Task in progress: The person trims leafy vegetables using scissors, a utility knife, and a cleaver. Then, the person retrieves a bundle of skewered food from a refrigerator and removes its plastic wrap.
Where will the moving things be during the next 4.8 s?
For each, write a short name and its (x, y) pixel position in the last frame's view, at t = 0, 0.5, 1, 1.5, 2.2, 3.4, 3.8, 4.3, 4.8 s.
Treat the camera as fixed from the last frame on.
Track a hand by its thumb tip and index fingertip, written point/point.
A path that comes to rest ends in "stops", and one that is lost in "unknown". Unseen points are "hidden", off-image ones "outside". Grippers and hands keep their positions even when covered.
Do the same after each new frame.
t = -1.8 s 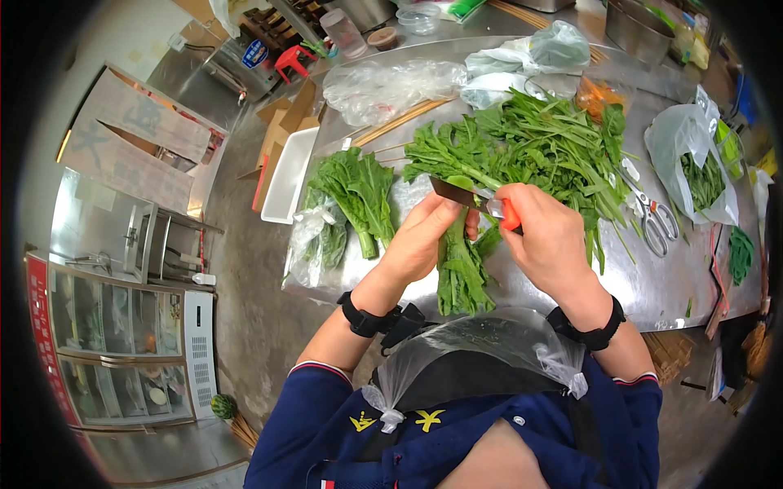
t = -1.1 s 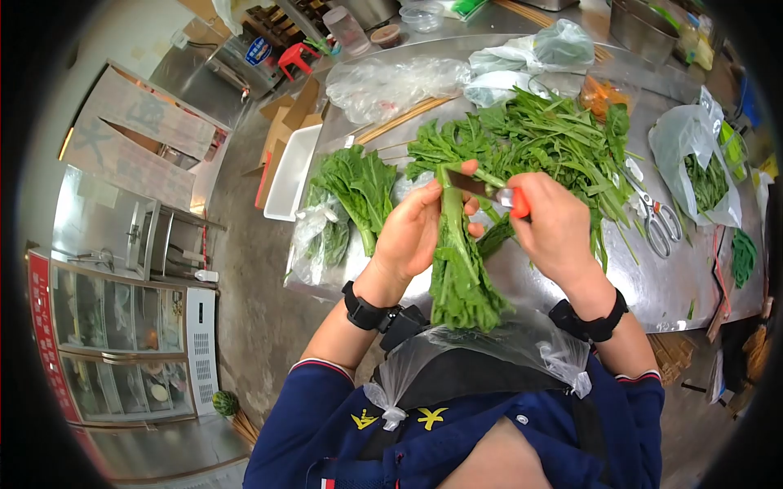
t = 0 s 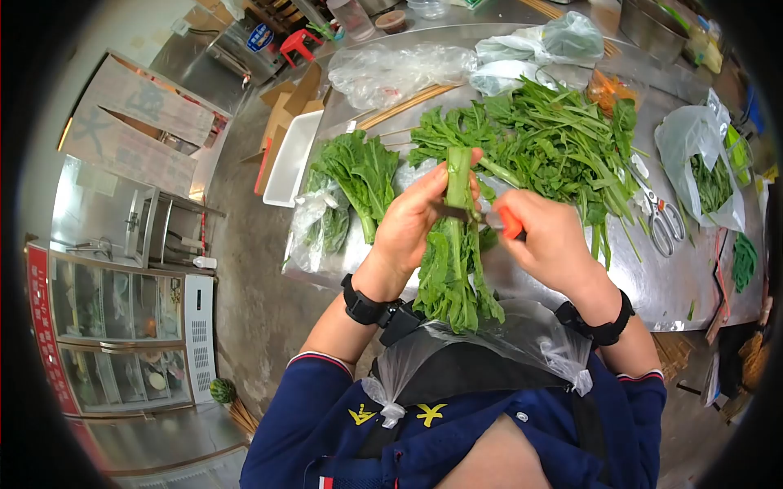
knife with orange and black handle: (494, 219) (490, 233) (494, 228) (531, 190) (495, 213) (554, 187) (562, 187) (596, 192) (553, 205)
leafy green stalk: (458, 249) (461, 250) (462, 254) (458, 247) (471, 246) (368, 181) stops
leafy green stalk: (449, 139) (449, 139) (449, 139) (449, 139) (449, 139) (449, 139) (449, 139) (447, 126) (408, 249)
left hand: (444, 167)/(473, 154) (449, 169)/(479, 154) (452, 171)/(482, 158) (443, 170)/(474, 155) (467, 174)/(478, 150) (341, 202)/(352, 186) (425, 189)/(441, 179) (447, 118)/(446, 104) (420, 162)/(443, 154)
right hand: (505, 230)/(508, 214) (501, 225)/(504, 220) (507, 213)/(509, 211) (504, 204)/(515, 187) (489, 219)/(499, 204) (531, 196)/(536, 193) (539, 191)/(546, 190) (571, 192)/(576, 190) (529, 209)/(535, 204)

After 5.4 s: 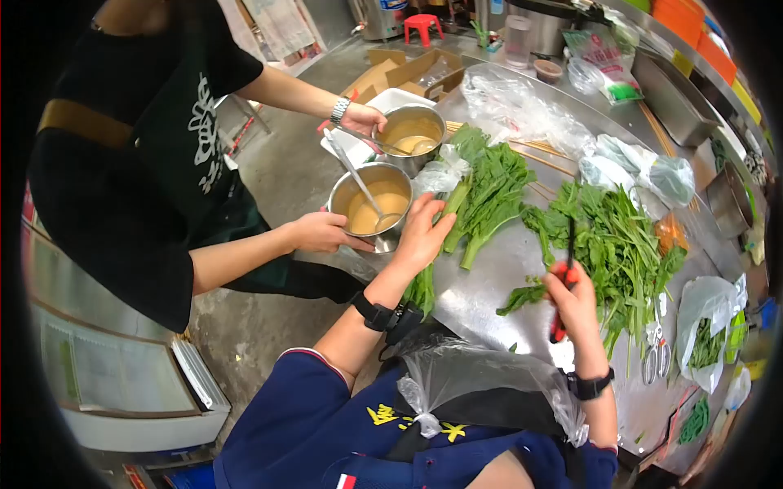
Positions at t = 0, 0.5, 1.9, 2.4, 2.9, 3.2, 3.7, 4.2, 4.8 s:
knife with orange and black handle: (566, 278) (567, 291) (631, 334) (646, 323) (639, 322) (624, 322) (615, 327) (644, 309) (655, 278)
leafy green stalk: (494, 208) (516, 239) (530, 242) stops
leafy green stalk: (433, 251) (460, 239) (596, 320) (594, 288) (570, 282) (569, 293) (561, 317) (567, 295) (523, 260)
leafy green stalk: (472, 183) (508, 194) (520, 193) stops
knotted clear bag of greens: (438, 177) (459, 171) (469, 181) stops
left hand: (452, 213)/(445, 202) (484, 200)/(474, 191) (627, 322)/(627, 310) (617, 222)/(627, 223) (614, 244)/(618, 239) (614, 286)/(613, 283) (616, 305)/(609, 313) (612, 244)/(619, 256) (549, 202)/(562, 202)
right hand: (548, 276)/(553, 273) (548, 286)/(552, 286) (626, 338)/(637, 329) (632, 318)/(633, 319) (627, 312)/(632, 311) (614, 316)/(622, 313) (608, 328)/(619, 319) (631, 302)/(632, 300) (647, 275)/(650, 277)

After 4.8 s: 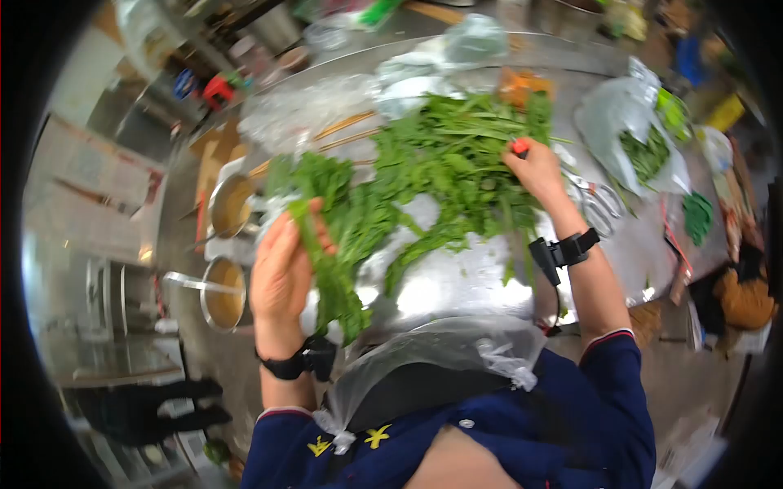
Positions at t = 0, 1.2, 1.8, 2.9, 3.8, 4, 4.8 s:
knife with orange and black handle: (520, 148) (489, 173) (531, 282) (610, 204) stops
leafy green stalk: (329, 275) (305, 309) (343, 290) (428, 233) stops
pile of leaf trimmings: (475, 154) (486, 129) (503, 132) stops
loose green leaf: hidden hidden hidden (477, 153) (521, 219) (516, 224) (520, 215)
left hand: (289, 221)/(314, 199) (254, 275)/(265, 249) (308, 242)/(334, 216) (436, 268)/(445, 245) (493, 220)/(498, 211) (500, 232)/(494, 236) (513, 233)/(514, 247)
right hand: (510, 152)/(518, 149) (470, 159)/(470, 158) (518, 286)/(505, 277) (485, 148)/(480, 138) (529, 203)/(517, 194) (513, 219)/(509, 215) (520, 204)/(508, 198)

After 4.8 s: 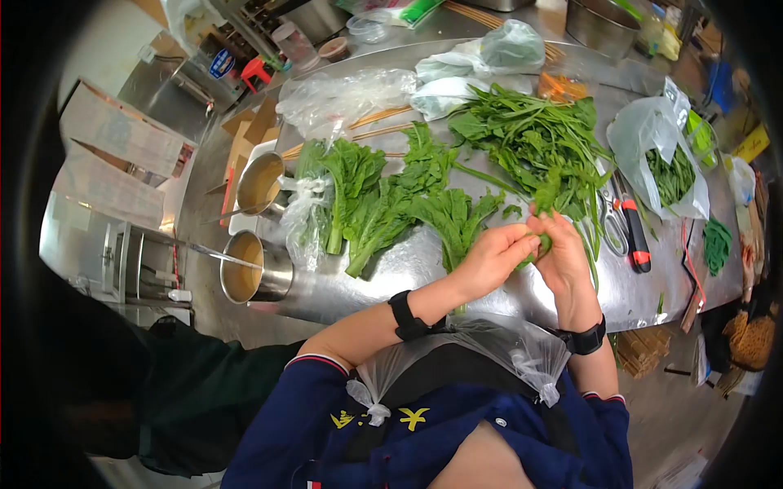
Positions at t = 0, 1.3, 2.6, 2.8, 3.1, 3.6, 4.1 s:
leafy green stalk: (378, 224) (375, 246) (380, 228) stops
broad green leaf: hidden hidden (536, 176) (523, 212) (508, 214) stops
left hand: (533, 236)/(533, 251) (368, 274)/(354, 258) (505, 218)/(503, 207) (517, 212)/(514, 203) (502, 210)/(504, 211) (505, 215)/(504, 200) (494, 218)/(496, 211)
right hand: (543, 209)/(532, 202) (453, 159)/(443, 150) (546, 191)/(551, 185) (527, 213)/(530, 211) (522, 219)/(521, 208) (511, 231)/(516, 209) (522, 215)/(518, 201)

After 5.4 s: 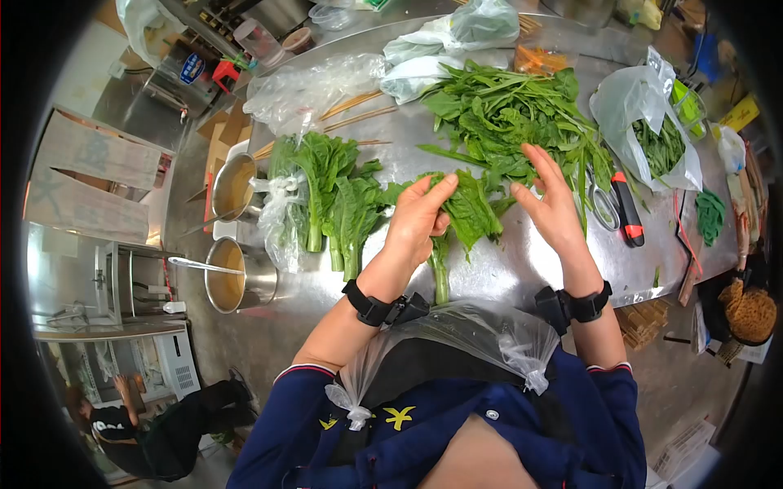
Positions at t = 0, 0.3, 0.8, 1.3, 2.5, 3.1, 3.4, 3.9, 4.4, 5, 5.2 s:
leafy green stalk: (437, 251) (437, 251) (437, 251) (437, 251) (437, 251) (437, 251) (437, 251) (433, 219) (395, 196) (387, 202) (387, 204)
pile of leaf trimmings: (515, 120) (515, 120) (515, 120) (515, 120) (515, 120) (515, 120) (515, 120) (515, 120) (512, 123) (524, 99) (519, 100)
broad green leaf: (471, 208) (471, 186) (476, 224) (469, 217) (694, 126) hidden hidden hidden hidden hidden hidden
pale plastic bag of leaves: (646, 126) (646, 126) (646, 126) (646, 126) (646, 126) (641, 123) (652, 105) (646, 119) stops
left hand: (456, 175)/(455, 183) (440, 167)/(445, 177) (485, 211)/(484, 198) (473, 198)/(470, 183) (427, 223)/(436, 218) (404, 245)/(410, 251) (401, 245)/(407, 251) (433, 255)/(415, 256) (418, 241)/(412, 234) (406, 245)/(402, 239) (406, 247)/(402, 241)
right hand: (513, 179)/(523, 151) (492, 195)/(485, 182) (496, 200)/(490, 183) (491, 196)/(489, 190) (692, 147)/(701, 138) (642, 125)/(650, 126) (675, 71)/(671, 74) (604, 195)/(607, 183) (580, 151)/(580, 136) (544, 129)/(534, 120) (554, 148)/(543, 131)

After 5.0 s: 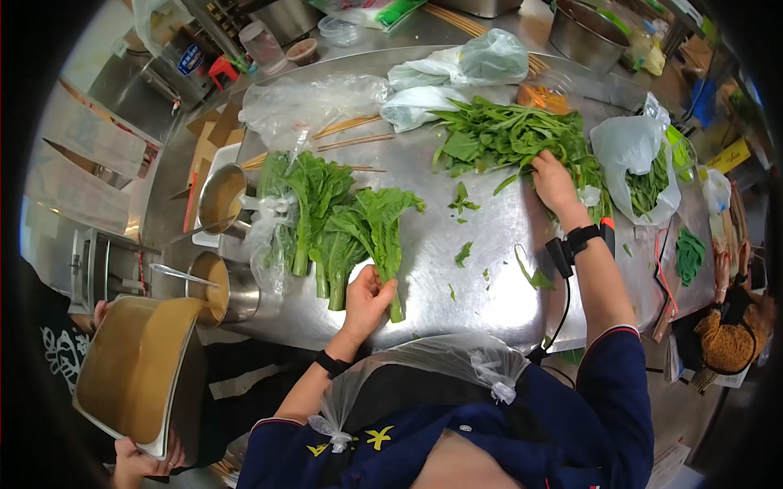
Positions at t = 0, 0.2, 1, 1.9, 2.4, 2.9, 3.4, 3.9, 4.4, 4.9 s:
leafy green stalk: (382, 238) (380, 240) (392, 244) (409, 254) (409, 254) (364, 247) (368, 263) (370, 272) (290, 325) (225, 383)
pile of leaf trimmings: (524, 142) (521, 145) (525, 148) (538, 170) (538, 170) (522, 152) stops
long green leaf: hidden hidden (466, 132) (487, 231) hidden hidden hidden hidden hidden hidden
green cloth: (689, 256) (689, 256) (689, 256) (689, 256) (689, 256) (689, 256) (689, 256) (686, 249) (731, 267) (360, 343)
left hand: (394, 279)/(390, 272) (394, 280)/(390, 274) (405, 283)/(391, 281) (490, 237)/(495, 224) (412, 290)/(390, 285) (384, 299)/(372, 291) (371, 305)/(361, 283) (375, 327)/(371, 312) (340, 337)/(330, 320) (294, 366)/(286, 355)
right hand: (538, 172)/(530, 162) (548, 194)/(538, 176) (477, 134)/(480, 133) (524, 227)/(513, 207) (581, 178)/(583, 155) (477, 166)/(473, 157) (574, 267)/(572, 245) (689, 240)/(698, 236) (740, 277)/(747, 261) (426, 353)/(390, 340)

